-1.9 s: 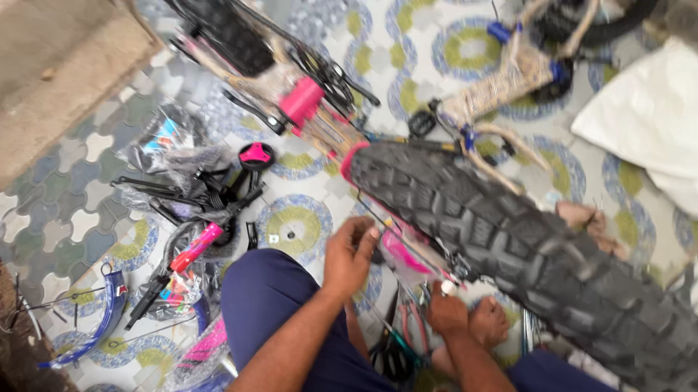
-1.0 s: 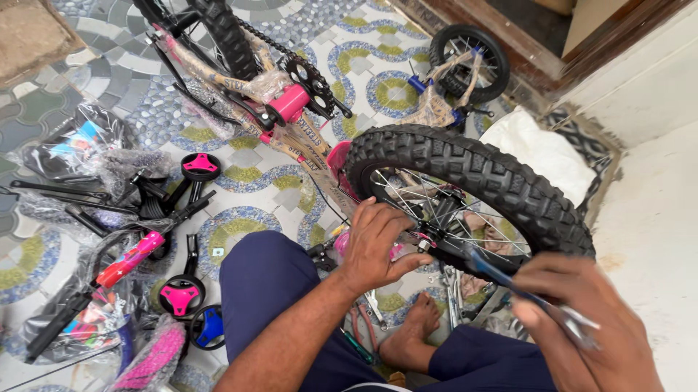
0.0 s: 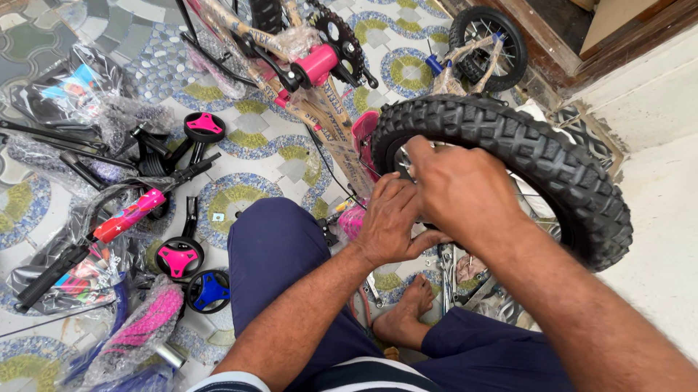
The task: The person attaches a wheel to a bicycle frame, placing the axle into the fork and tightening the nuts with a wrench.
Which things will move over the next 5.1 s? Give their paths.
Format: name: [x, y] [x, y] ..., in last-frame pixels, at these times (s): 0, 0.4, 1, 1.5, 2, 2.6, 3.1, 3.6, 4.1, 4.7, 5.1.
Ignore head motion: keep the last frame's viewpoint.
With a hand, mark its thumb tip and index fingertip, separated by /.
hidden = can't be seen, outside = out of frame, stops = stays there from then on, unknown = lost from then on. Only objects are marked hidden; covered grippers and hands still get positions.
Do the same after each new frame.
dark blue-handled wrench: hidden hidden hidden hidden [415, 278] [460, 279] [526, 223] [460, 195] [440, 207] hidden hidden
left hand: [449, 242]/[431, 196] [449, 240]/[427, 205] [411, 214]/[394, 189] [422, 213]/[433, 161] [414, 210]/[435, 165] [415, 222]/[429, 172] [412, 226]/[425, 182] [414, 225]/[425, 187] [410, 218]/[416, 183] [420, 218]/[428, 177] [428, 218]/[431, 174]
right hand: [423, 172]/[428, 161] [438, 173]/[446, 162] [446, 261]/[440, 230] [414, 292]/[411, 281] [414, 283]/[416, 277] [463, 276]/[462, 271] [531, 227]/[532, 213] [471, 197]/[455, 146] [443, 238]/[424, 199] [361, 317]/[356, 301] [385, 286]/[384, 278]

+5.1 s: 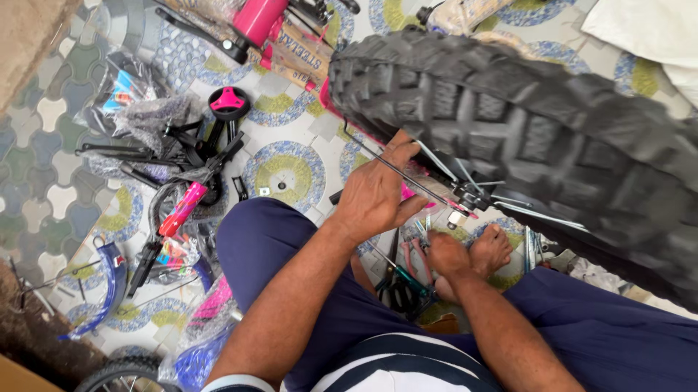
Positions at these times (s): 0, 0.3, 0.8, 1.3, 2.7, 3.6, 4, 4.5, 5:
bicycle wheel with knobby black tire: [507, 158] [507, 158] [507, 158] [507, 158] [507, 158] [496, 146] [460, 118] [502, 142] [494, 182]
silver wrench with blue label: [423, 234] [424, 236] [442, 277] [435, 307] [510, 328] [697, 315] [568, 229] outside [504, 275]
left hand: [422, 200]/[410, 146] [418, 202]/[406, 139] [422, 194]/[411, 126] [432, 203]/[425, 147] [429, 193]/[423, 145] [423, 193]/[418, 161] [415, 180]/[414, 154] [431, 182]/[414, 151] [411, 185]/[396, 166]
right hand: [427, 248]/[428, 237] [433, 256]/[437, 240] [441, 270]/[439, 277] [434, 315]/[442, 287] [452, 280]/[459, 253] [606, 258]/outside [569, 211]/[560, 214] outside [480, 256]/[477, 239]

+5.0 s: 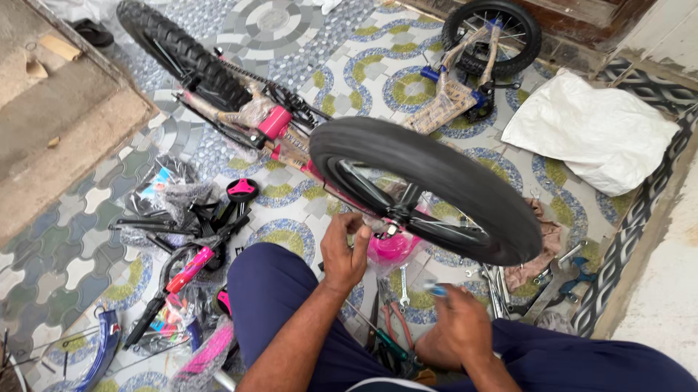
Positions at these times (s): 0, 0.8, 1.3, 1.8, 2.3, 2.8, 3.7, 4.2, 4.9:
silver wrench with blue label: [453, 305] [430, 290] [426, 285] [411, 291] [425, 298] [407, 285] [423, 302] [407, 298] [413, 303]
left hand: [369, 224]/[360, 215] [383, 262]/[361, 233] [383, 257]/[363, 226] [379, 267]/[357, 232] [380, 270]/[357, 237] [379, 266]/[359, 234] [376, 271]/[356, 235] [379, 286]/[362, 246] [381, 279]/[360, 246]
right hand: [434, 293]/[432, 283] [405, 283]/[415, 269] [407, 281]/[417, 277] [399, 285]/[402, 275] [411, 304]/[424, 299] [382, 279]/[398, 273] [408, 310]/[423, 318] [396, 303]/[410, 291] [403, 317]/[430, 313]

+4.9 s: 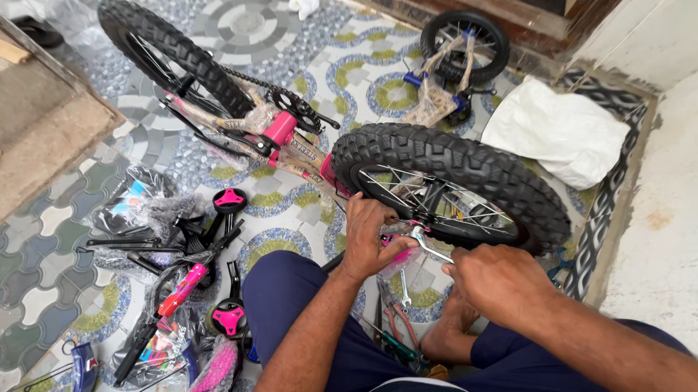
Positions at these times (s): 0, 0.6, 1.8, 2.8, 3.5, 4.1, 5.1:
pink bicycle frame in wrapping: [299, 156] [299, 156] [299, 156] [299, 156] [299, 156] [292, 141] [241, 103]
bicycle wheel with knobby black tire: [445, 194] [445, 194] [445, 194] [445, 194] [445, 194] [442, 185] [316, 215]
silver wrench with blue label: [453, 261] [451, 268] [449, 275] [466, 289] [462, 279] [599, 179] [407, 215]
left hand: [418, 245]/[393, 219] [417, 249]/[393, 219] [425, 261]/[397, 221] [419, 248]/[392, 216] [421, 232]/[394, 203] [437, 207]/[380, 184] [293, 256]/[267, 204]
right hand: [447, 273]/[467, 269] [451, 274]/[450, 268] [440, 286]/[440, 268] [474, 296]/[462, 269] [456, 292]/[466, 280] [573, 184]/[550, 197] [402, 221]/[396, 228]

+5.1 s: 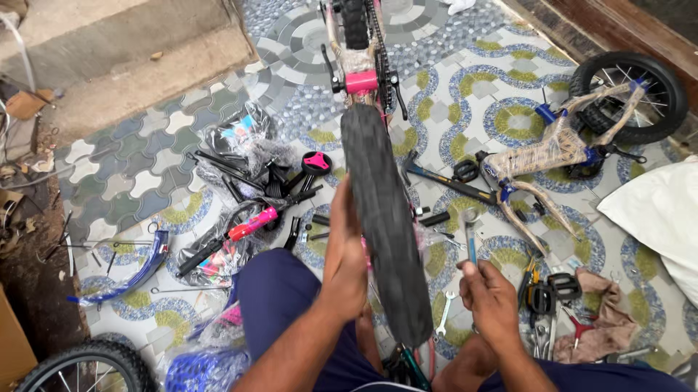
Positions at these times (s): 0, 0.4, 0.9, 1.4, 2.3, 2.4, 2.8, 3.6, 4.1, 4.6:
pink bicycle frame in wrapping: [363, 98] [374, 111] stops
bicycle wheel with knobby black tire: [386, 223] [376, 226] [378, 225] [389, 217] [362, 222] [362, 218] [363, 215] [355, 209] [339, 200] [315, 210]
silver wrench with blue label: [473, 259] [457, 246] [430, 220] [431, 222] [430, 300] stops
left hand: [351, 254]/[348, 197] [335, 268]/[336, 257] [342, 177]/[339, 172] [341, 167]/[339, 159] [341, 300]/[341, 294] [348, 308]/[348, 300] [340, 277]/[337, 270] [357, 315]/[356, 289] [416, 337]/[402, 299] [357, 306]/[342, 276]
right hand: [466, 262]/[457, 265] [468, 242]/[448, 252] [438, 219]/[423, 236] [437, 218]/[430, 240] [418, 249]/[431, 222] [405, 251]/[417, 204] [392, 244]/[399, 200] [417, 240]/[427, 205] [475, 297]/[485, 289] [642, 291]/[650, 289]

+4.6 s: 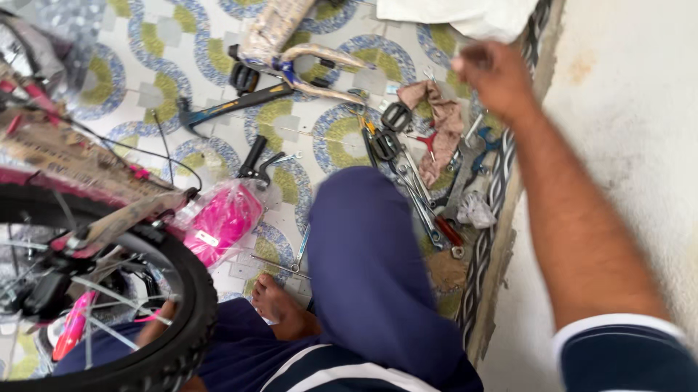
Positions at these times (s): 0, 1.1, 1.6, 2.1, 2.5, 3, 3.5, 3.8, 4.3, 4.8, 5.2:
bicycle wheel with knobby black tire: [60, 289] [73, 263] outside [37, 285] [115, 248] [73, 265] outside [63, 269] [46, 278] [28, 292] [21, 296]
left hand: [202, 329]/[173, 308] [69, 332]/[71, 309] outside outside/[96, 310] [171, 333]/[179, 322] [106, 352]/[113, 336] outside [123, 381]/[157, 331] outside/[163, 350] outside/[138, 361] outside/[130, 355]
right hand: [453, 67]/[463, 56] [455, 165]/[455, 161] unknown

